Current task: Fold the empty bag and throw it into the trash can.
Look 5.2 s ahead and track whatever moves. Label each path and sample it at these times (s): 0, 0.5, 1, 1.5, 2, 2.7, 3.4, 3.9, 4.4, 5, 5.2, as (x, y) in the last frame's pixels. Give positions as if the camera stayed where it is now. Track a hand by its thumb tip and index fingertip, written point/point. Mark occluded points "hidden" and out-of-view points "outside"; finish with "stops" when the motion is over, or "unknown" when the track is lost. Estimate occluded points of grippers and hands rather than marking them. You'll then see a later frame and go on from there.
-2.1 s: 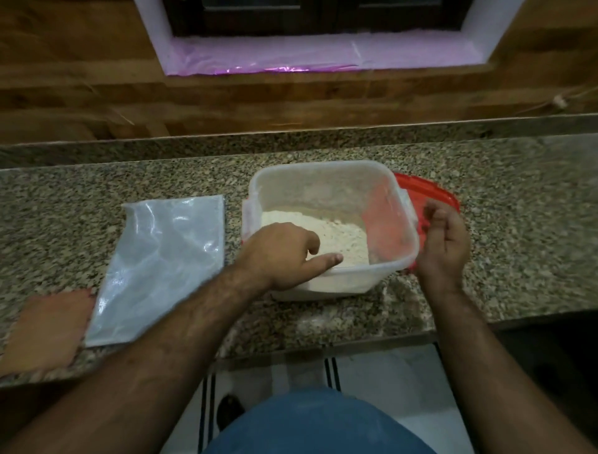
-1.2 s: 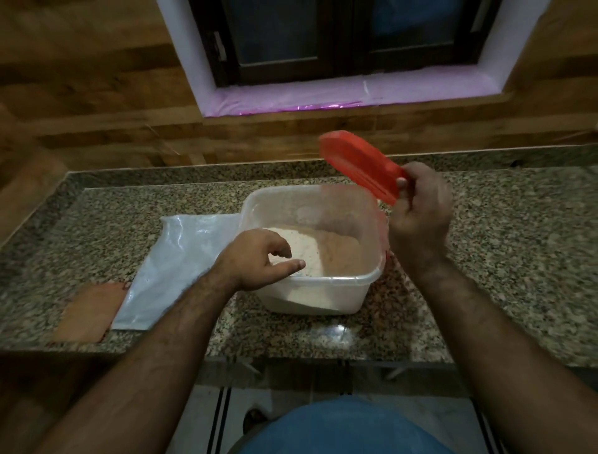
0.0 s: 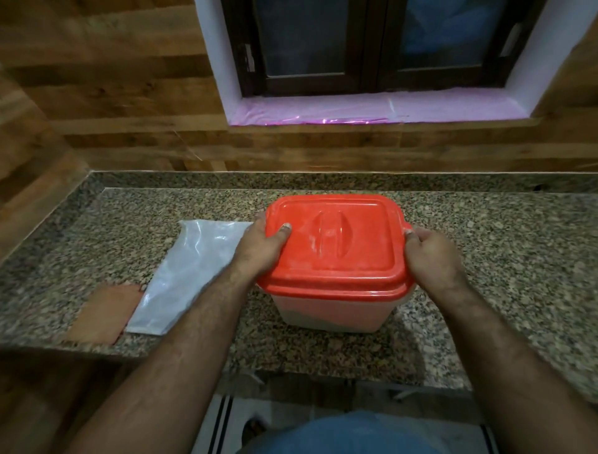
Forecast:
red plastic lid: (335, 242) (336, 245) (337, 247) (336, 242) (327, 176) (326, 158) stops
translucent flour container: (333, 309) (333, 309) (333, 309) (332, 308) (327, 230) (328, 208) stops
white plastic bag: (187, 271) (187, 271) (187, 271) (187, 271) (187, 271) (187, 271) (189, 275) (193, 266) (190, 293) (161, 256) (153, 228)
left hand: (292, 218)/(273, 208) (300, 231)/(291, 240) (284, 220)/(268, 234) (318, 272)/(291, 236) (318, 191)/(296, 175) (295, 221)/(273, 187) (166, 271)/(163, 268) (159, 275)/(168, 264) (184, 270)/(189, 262) (162, 246)/(162, 240) (151, 232)/(149, 227)
right hand: (411, 230)/(405, 249) (406, 229)/(390, 261) (360, 239)/(405, 251) (334, 261)/(382, 237) (329, 186)/(365, 171) (300, 226)/(339, 199) (234, 274)/(243, 273) (255, 269)/(243, 260) (249, 271)/(241, 274) (250, 218)/(246, 229) (205, 204)/(200, 217)

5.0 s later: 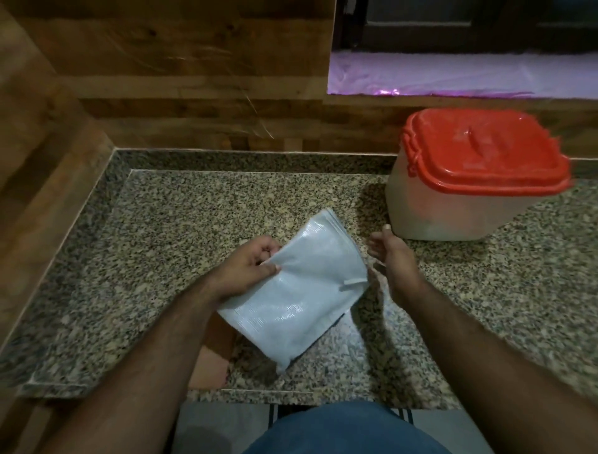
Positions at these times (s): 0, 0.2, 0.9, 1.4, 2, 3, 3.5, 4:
white plastic bag: (301, 288) (306, 257) (292, 281) outside outside outside outside outside
blue dustpan: outside outside outside outside outside outside outside (234, 426)
left hand: (280, 267)/(276, 259) (273, 252)/(265, 244) (252, 298)/(253, 281) outside outside outside outside outside
right hand: (385, 227)/(368, 237) (361, 218)/(338, 231) (325, 260)/(313, 246) (271, 429)/(245, 411) outside outside unknown

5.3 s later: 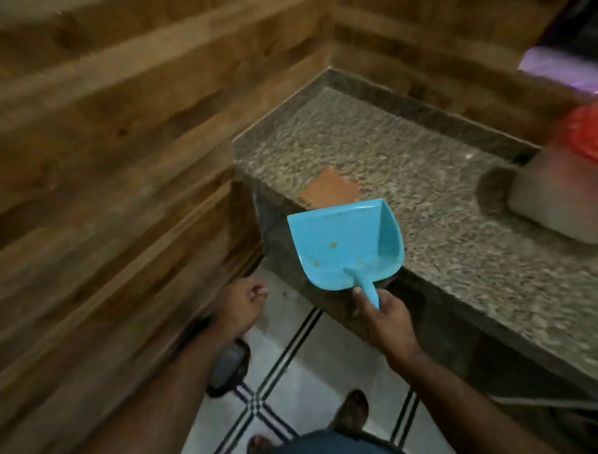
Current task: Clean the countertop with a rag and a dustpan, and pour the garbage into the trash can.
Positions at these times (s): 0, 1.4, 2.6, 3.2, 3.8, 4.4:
orange rag: (330, 189) (394, 158) (418, 222) (391, 216) (418, 236) (429, 227)
blue dustpan: (346, 245) (502, 233) (478, 352) (462, 342) (467, 339) (487, 344)
left hand: (262, 292)/(262, 289) (409, 158)/(408, 154) (426, 215)/(428, 208) (410, 194)/(405, 188) (417, 248)/(432, 235) (421, 240)/(446, 218)
right hand: (356, 288)/(359, 307) (485, 259)/(483, 276) (474, 391)/(464, 417) (453, 369)/(435, 385) (456, 362)/(446, 381) (477, 365)/(463, 383)

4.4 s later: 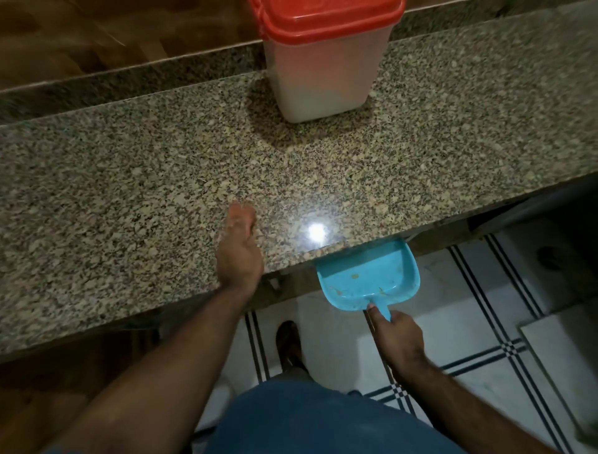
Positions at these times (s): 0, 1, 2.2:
orange rag: (243, 217) (439, 153) (385, 216)
blue dustpan: (368, 275) (410, 262) (390, 263)
left hand: (248, 237)/(246, 200) (441, 161)/(443, 153) (392, 215)/(391, 215)
right hand: (375, 302)/(378, 331) (400, 284)/(398, 307) (406, 278)/(407, 293)

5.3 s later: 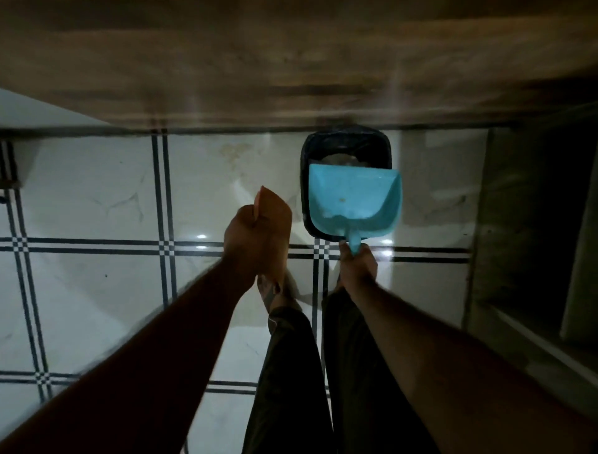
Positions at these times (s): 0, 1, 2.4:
orange rag: (273, 234) (504, 355) hidden
blue dustpan: (354, 199) (322, 170) (322, 170)
left hand: (263, 206)/(273, 216) (464, 338)/(462, 296) unknown
right hand: (344, 239)/(348, 258) outside/(491, 300) outside

